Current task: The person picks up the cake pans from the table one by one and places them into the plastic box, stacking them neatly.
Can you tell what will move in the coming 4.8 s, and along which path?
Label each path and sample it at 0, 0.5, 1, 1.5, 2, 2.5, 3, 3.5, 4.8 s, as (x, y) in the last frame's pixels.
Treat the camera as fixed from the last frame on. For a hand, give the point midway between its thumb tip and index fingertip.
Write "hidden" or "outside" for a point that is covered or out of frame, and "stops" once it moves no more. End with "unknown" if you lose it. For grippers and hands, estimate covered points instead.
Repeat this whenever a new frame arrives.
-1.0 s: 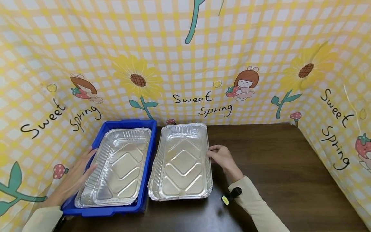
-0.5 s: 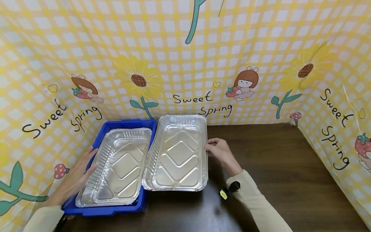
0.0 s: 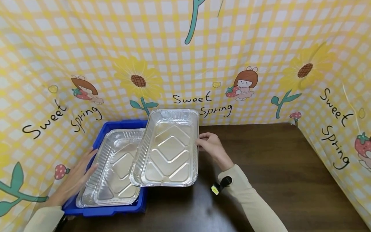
rectangular aluminum foil cake pan: (167, 148) (159, 145) (148, 146) (139, 148) (135, 151) (129, 155) (124, 158) (121, 160) (115, 164)
right hand: (191, 140) (182, 136) (172, 135) (162, 137) (157, 138) (152, 142) (148, 145) (143, 146) (134, 152)

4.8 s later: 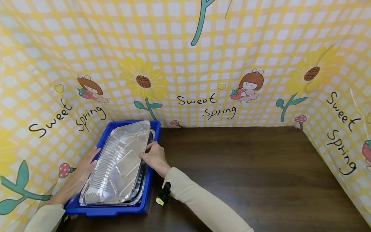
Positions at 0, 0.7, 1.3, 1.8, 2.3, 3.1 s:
right hand: (138, 152) (139, 151) (145, 148) (157, 148) (175, 145) (206, 144)

